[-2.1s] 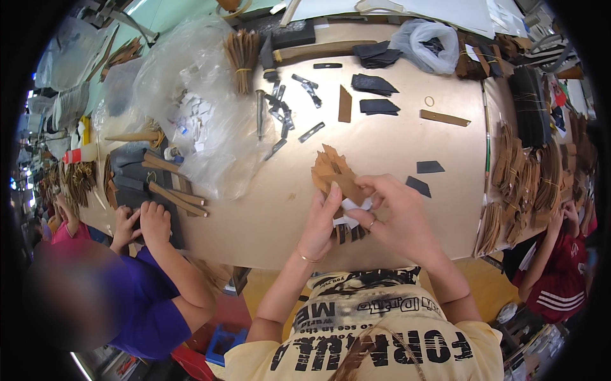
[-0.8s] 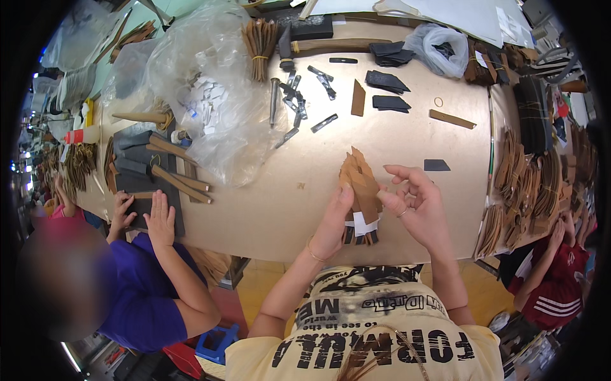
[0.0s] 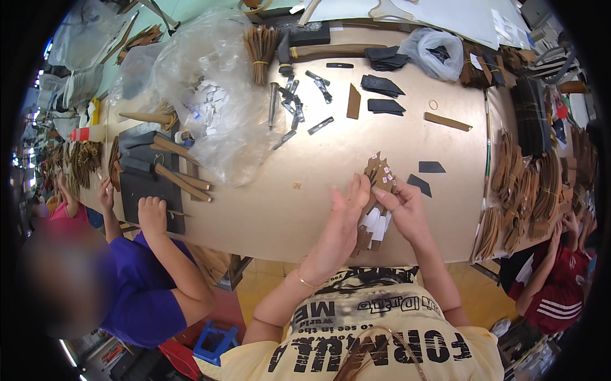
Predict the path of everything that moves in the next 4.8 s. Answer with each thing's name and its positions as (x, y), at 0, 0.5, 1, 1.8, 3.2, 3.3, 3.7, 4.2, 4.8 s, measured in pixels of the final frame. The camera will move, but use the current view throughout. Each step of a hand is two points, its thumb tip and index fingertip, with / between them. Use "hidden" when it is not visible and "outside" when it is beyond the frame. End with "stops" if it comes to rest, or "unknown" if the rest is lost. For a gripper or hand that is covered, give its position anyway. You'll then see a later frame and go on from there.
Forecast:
bundle of brown strips with white labels: (376, 202) (357, 202) (291, 199) (284, 184) (258, 188) (251, 190) (225, 203) (219, 209) (249, 188)
small rubber band: (432, 105) (432, 105) (432, 105) (449, 107) (265, 163) (259, 163) hidden hidden hidden
left hand: (335, 184)/(366, 180) (328, 194)/(353, 177) (291, 202)/(306, 196) (271, 184)/(289, 174) (252, 196)/(271, 184) (245, 199)/(265, 185) (220, 208)/(233, 187) (212, 216)/(225, 190) (238, 197)/(263, 169)
right hand: (376, 191)/(372, 189) (363, 187)/(354, 184) (292, 179)/(289, 162) (441, 105)/(447, 106) (272, 167)/(277, 156) (264, 168)/(268, 159) (185, 144)/(183, 140) (167, 145)/(167, 139) (287, 148)/(298, 140)

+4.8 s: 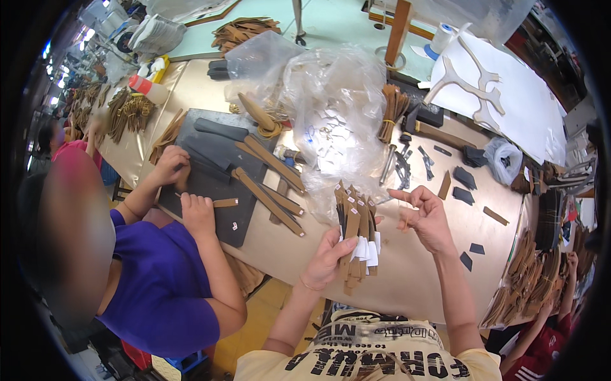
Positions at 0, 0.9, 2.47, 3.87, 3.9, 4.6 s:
bundle of brown strips with white labels: (358, 233) (396, 264) (391, 253) (340, 286) (337, 283) (296, 257)
yellow rubber band: (405, 214) (384, 236) (394, 251) (349, 282) (346, 277) hidden
left hand: (353, 239)/(369, 219) (393, 268)/(396, 250) (389, 267)/(391, 247) (302, 252)/(333, 248) (292, 246)/(319, 242) (359, 240)/(357, 224)
right hand: (401, 210)/(409, 206) (385, 232)/(374, 216) (400, 276)/(399, 238) (367, 293)/(365, 282) (361, 286)/(361, 271) (391, 161)/(404, 145)

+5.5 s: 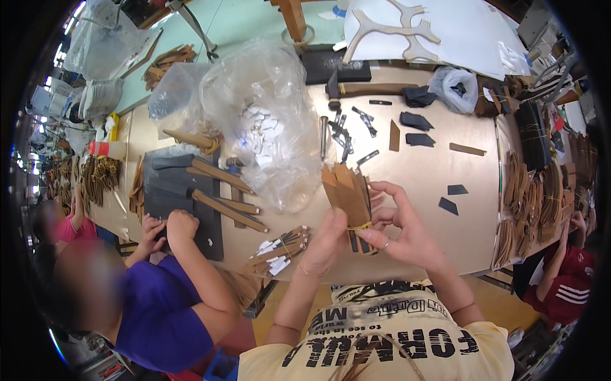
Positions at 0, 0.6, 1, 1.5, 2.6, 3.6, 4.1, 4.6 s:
bundle of brown strips with black ends: (351, 205) (347, 212) (335, 211) (263, 207) (389, 237) (355, 218) (354, 216) (341, 221)
yellow rubber band: (359, 227) (354, 228) (345, 224) hidden hidden (376, 216) stops
left hand: (346, 205)/(363, 185) (349, 202)/(363, 193) (340, 203)/(352, 194) (265, 199)/(265, 176) (392, 261)/(393, 244) (367, 247)/(367, 253) (367, 241)/(367, 246) (351, 245)/(360, 238)
right hand: (363, 231)/(372, 183) (378, 236)/(370, 220) (365, 233)/(360, 220) (371, 271)/(365, 261) (391, 225)/(388, 198) (370, 241)/(371, 223) (376, 243)/(369, 226) (389, 226)/(389, 212)

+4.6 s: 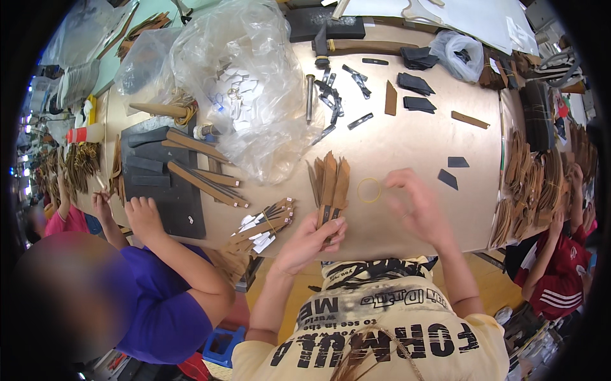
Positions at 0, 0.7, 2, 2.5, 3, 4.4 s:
bundle of brown strips with black ends: (329, 193) (346, 186) (323, 199) (351, 186) (353, 189) (355, 200)
left hand: (342, 220)/(351, 211) (358, 219)/(357, 221) (333, 237)/(344, 214) (363, 224)/(362, 219) (361, 221)/(360, 210) (357, 236)/(363, 239)
right hand: (384, 199)/(384, 184) (367, 194)/(367, 192) (409, 149)/(411, 149) (365, 209)/(362, 191) (367, 201)/(369, 184) (402, 174)/(409, 164)

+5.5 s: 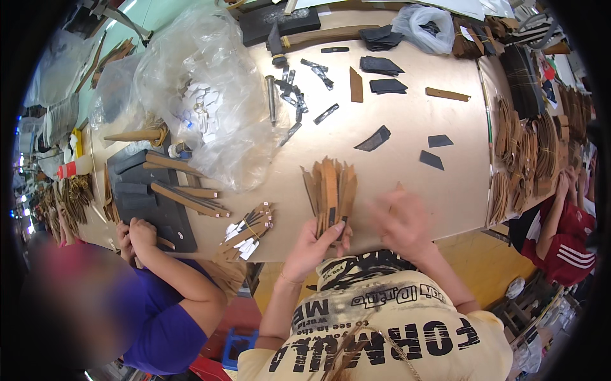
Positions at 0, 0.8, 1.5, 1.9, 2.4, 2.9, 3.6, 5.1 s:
bundle of brown strips with black ends: (330, 196) (303, 194) (338, 194) (335, 194) (316, 226) (368, 227) (352, 208) (345, 200)
black slanted leather piece: hidden hidden (367, 206) (373, 189) (379, 170) (385, 169) stops
brown strip with black end: (397, 190) (402, 213) stops
brown strip with black end: hidden hidden hidden hidden hidden (399, 256) (412, 236) (412, 236)
left hand: (341, 224)/(347, 230) (329, 213)/(334, 222) (352, 222)/(358, 225) (356, 222)/(363, 232) (337, 253)/(345, 255) (375, 255)/(379, 250) (366, 241)/(373, 237) (367, 224)/(366, 238)
right hand: (379, 215)/(377, 196) (393, 189)/(388, 179) (376, 209)/(373, 196) (367, 208)/(370, 205) (393, 154)/(400, 140) (400, 247)/(398, 241) (411, 224)/(418, 221) (380, 189)/(384, 187)

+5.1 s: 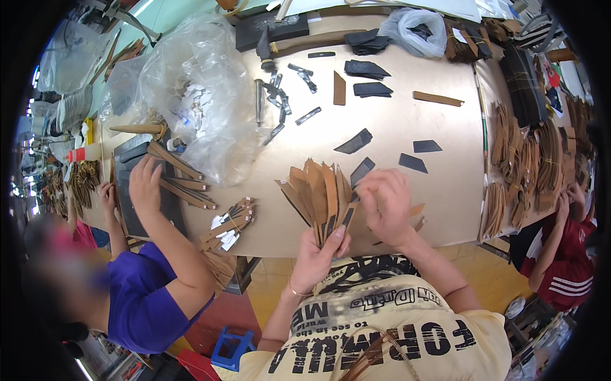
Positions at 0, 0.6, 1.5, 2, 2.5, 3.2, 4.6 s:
bundle of brown strips with black ends: (321, 200) (280, 216) (288, 212) (318, 198) (289, 202) (307, 217) (275, 214)
brown strip with black end: hidden hidden (342, 230) (346, 216) (336, 209) (350, 225) (355, 215)
left hand: (341, 226)/(340, 240) (296, 243)/(305, 242) (304, 235)/(310, 241) (330, 233)/(342, 235) (320, 232)/(316, 225) (338, 242)/(335, 241) (312, 244)/(298, 241)
right hand: (357, 192)/(361, 189) (368, 136)/(371, 137) (358, 228)/(358, 206) (353, 205)/(353, 183) (356, 214)/(351, 198) (344, 238)/(343, 225) (363, 149)/(365, 137)

